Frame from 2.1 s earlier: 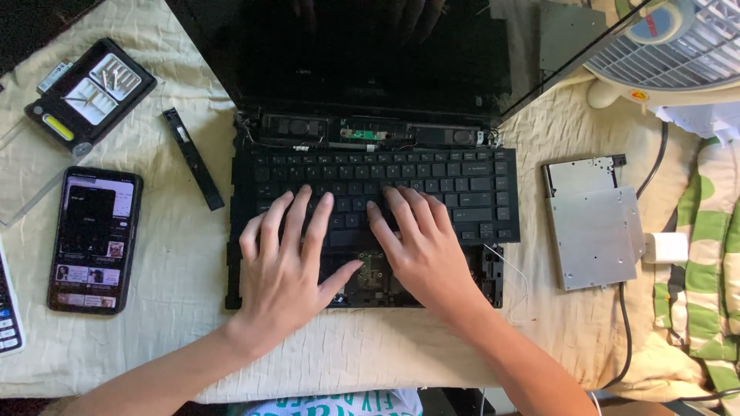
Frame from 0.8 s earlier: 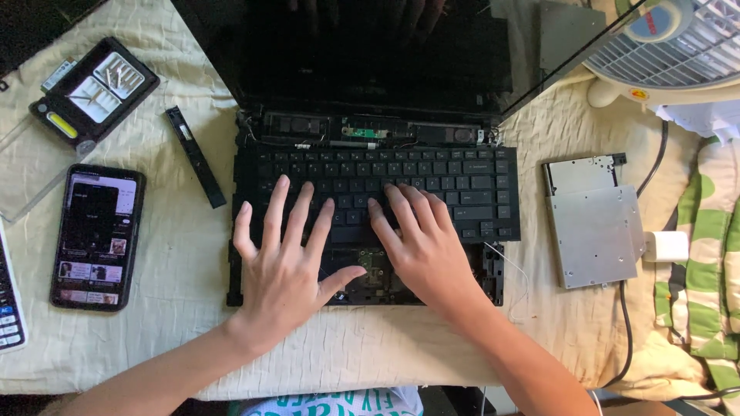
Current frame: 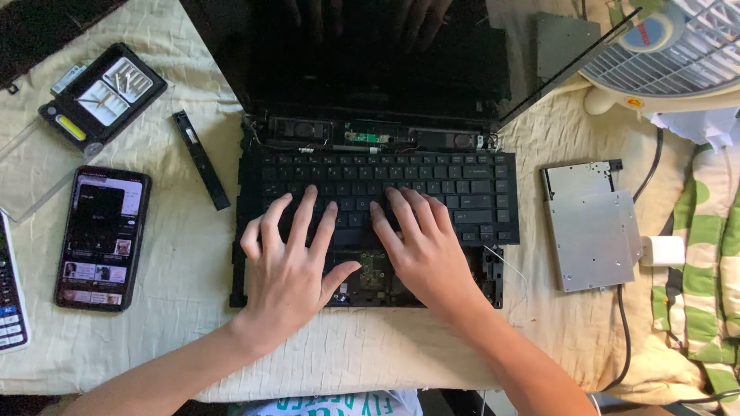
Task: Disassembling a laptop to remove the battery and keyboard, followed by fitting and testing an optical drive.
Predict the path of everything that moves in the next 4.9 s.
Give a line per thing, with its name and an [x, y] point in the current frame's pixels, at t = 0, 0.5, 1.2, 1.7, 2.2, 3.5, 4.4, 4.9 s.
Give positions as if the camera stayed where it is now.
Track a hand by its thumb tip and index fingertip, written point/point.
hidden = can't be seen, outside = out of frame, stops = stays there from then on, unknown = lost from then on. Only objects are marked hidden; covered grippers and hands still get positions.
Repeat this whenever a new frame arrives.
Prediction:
left hand: [361, 259]/[330, 206] [368, 267]/[337, 200] [363, 256]/[323, 210] [362, 257]/[320, 205] [360, 254]/[330, 202] [339, 237]/[327, 204] [332, 232]/[337, 206] [339, 237]/[336, 203]

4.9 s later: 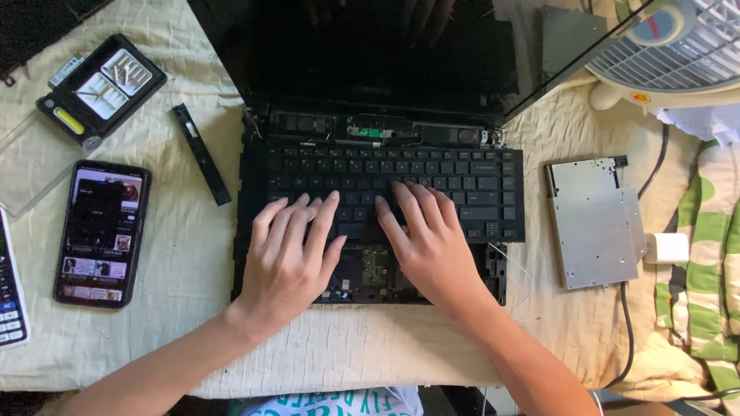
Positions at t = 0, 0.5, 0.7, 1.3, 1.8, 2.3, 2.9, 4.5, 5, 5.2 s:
black laptop keyboard: [392, 193] [392, 193] [392, 193] [388, 197] [386, 198] [385, 208] [204, 181] [9, 63] stops
left hand: [343, 233]/[340, 199] [354, 243]/[341, 186] [357, 246]/[336, 188] [362, 243]/[337, 197] [368, 245]/[341, 190] [346, 234]/[349, 190] [9, 148]/[58, 157] [35, 118]/[32, 101] unknown
right hand: [402, 216]/[378, 204] [403, 217]/[378, 204] [405, 217]/[382, 205] [414, 216]/[392, 206] [421, 215]/[386, 193] [449, 258]/[409, 250] [387, 309]/[382, 315] [376, 259]/[368, 272] [489, 226]/[472, 225] [557, 213]/[626, 173]

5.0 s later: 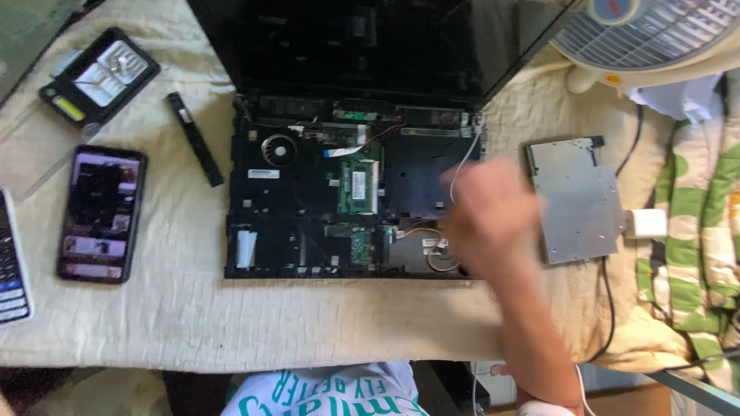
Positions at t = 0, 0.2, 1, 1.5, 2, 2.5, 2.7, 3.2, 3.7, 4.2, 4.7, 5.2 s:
silver optical drive: [573, 201] [573, 201] [561, 192] [571, 191] [439, 181] [321, 167] [325, 166] [344, 154] [352, 158] [351, 157] [350, 165] [359, 160]
small white screwdriver: hidden hidden hidden hidden hidden hidden hidden hidden hidden [452, 116] [378, 133] hidden
right hand: [465, 188]/[452, 190] [537, 185]/[602, 146] [520, 201]/[604, 160] [536, 202]/[626, 147] [444, 251]/[481, 116] [367, 228]/[321, 116] [375, 230]/[333, 115] [409, 228]/[374, 106] [385, 204]/[376, 107] [433, 124]/[408, 105] [363, 137]/[350, 137] [332, 193]/[301, 184]

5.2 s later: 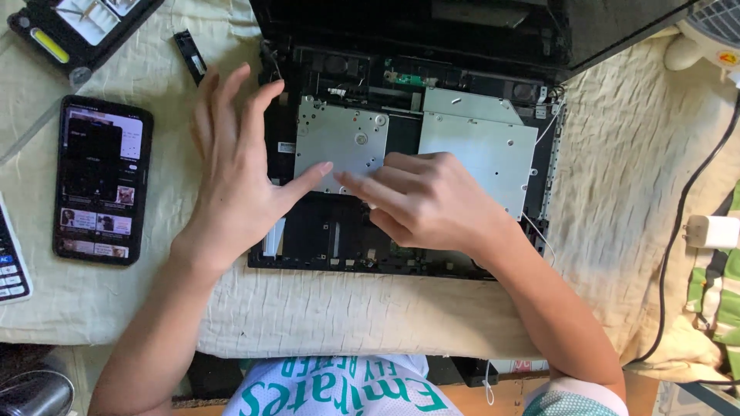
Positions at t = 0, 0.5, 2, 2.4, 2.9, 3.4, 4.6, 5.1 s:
small white screwdriver: hidden hidden [368, 189] [391, 168] [423, 141] [459, 109] [438, 100] [300, 177]
left hand: [329, 164]/[281, 89] [287, 123]/[269, 83] [346, 182]/[329, 112] [344, 181]/[332, 110] [336, 179]/[325, 100] [314, 140]/[297, 88] [275, 118]/[279, 99] [229, 152]/[272, 153]
right hand: [379, 190]/[344, 179] [373, 199]/[347, 191] [342, 197]/[357, 187] [356, 185]/[360, 184] [354, 188]/[342, 184] [427, 111]/[443, 106] [427, 101]/[454, 109] [275, 190]/[300, 184]

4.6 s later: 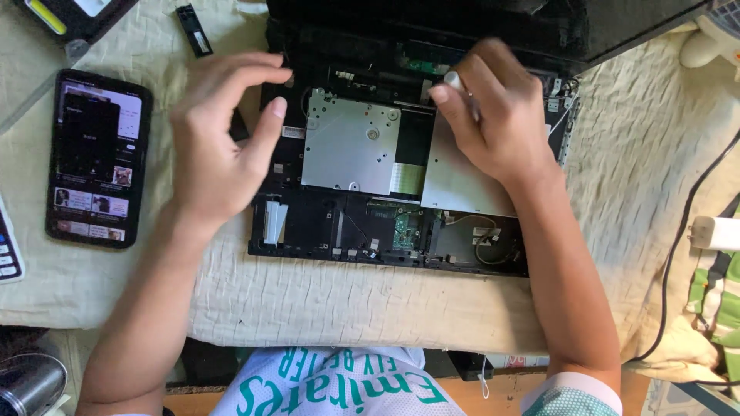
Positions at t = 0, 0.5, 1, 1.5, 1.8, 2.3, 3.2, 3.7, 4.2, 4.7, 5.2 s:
small white screwdriver: [453, 82] [308, 157] [291, 163] hidden hidden hidden hidden hidden hidden [280, 175] [276, 175]
left hand: [282, 94]/[287, 75] [232, 131]/[277, 133] [264, 167]/[285, 153] [287, 178]/[295, 156] [287, 180]/[296, 157] [287, 178]/[292, 159] [288, 179]/[295, 162] [285, 186]/[291, 154] [289, 192]/[286, 173] [291, 183]/[291, 155] [303, 190]/[282, 169]
right hand: [442, 83]/[469, 93] [281, 170]/[308, 164] [269, 171]/[283, 165] [274, 169]/[290, 164] [277, 165]/[292, 165] [272, 168]/[295, 170] [267, 176]/[290, 172] [258, 181]/[267, 170] [254, 180]/[255, 150] [266, 176]/[275, 164] [257, 181]/[275, 166]

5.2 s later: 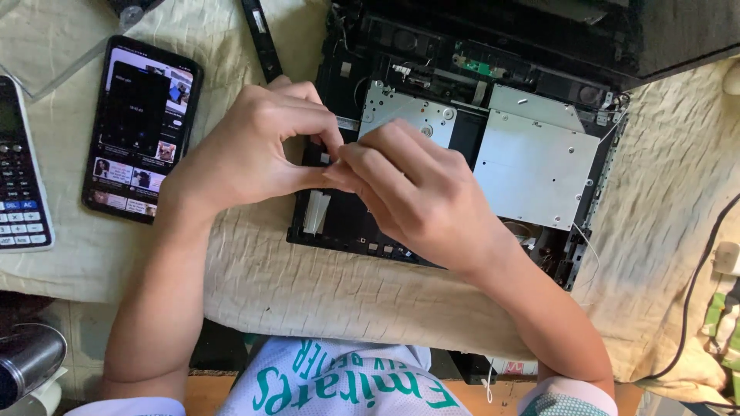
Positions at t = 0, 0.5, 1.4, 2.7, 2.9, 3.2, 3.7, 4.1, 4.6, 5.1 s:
small white screwdriver: [349, 168] [347, 168] hidden [347, 168] [366, 170] [394, 173] [447, 179] [433, 183] [428, 181] [426, 181]
left hand: [360, 184]/[341, 161] [354, 182]/[346, 161] [355, 182]/[356, 168] [358, 182]/[350, 161] [352, 184]/[357, 164] [351, 186]/[355, 156] [365, 175]/[363, 152] [374, 172]/[373, 157] stops
right hand: [331, 172]/[350, 158] [324, 189]/[348, 156] [350, 177]/[347, 175] [336, 175]/[347, 159] [369, 163]/[338, 168] [374, 163]/[352, 167] [467, 175]/[462, 179] [448, 182]/[450, 185] [440, 182]/[447, 185] [436, 186]/[446, 185]

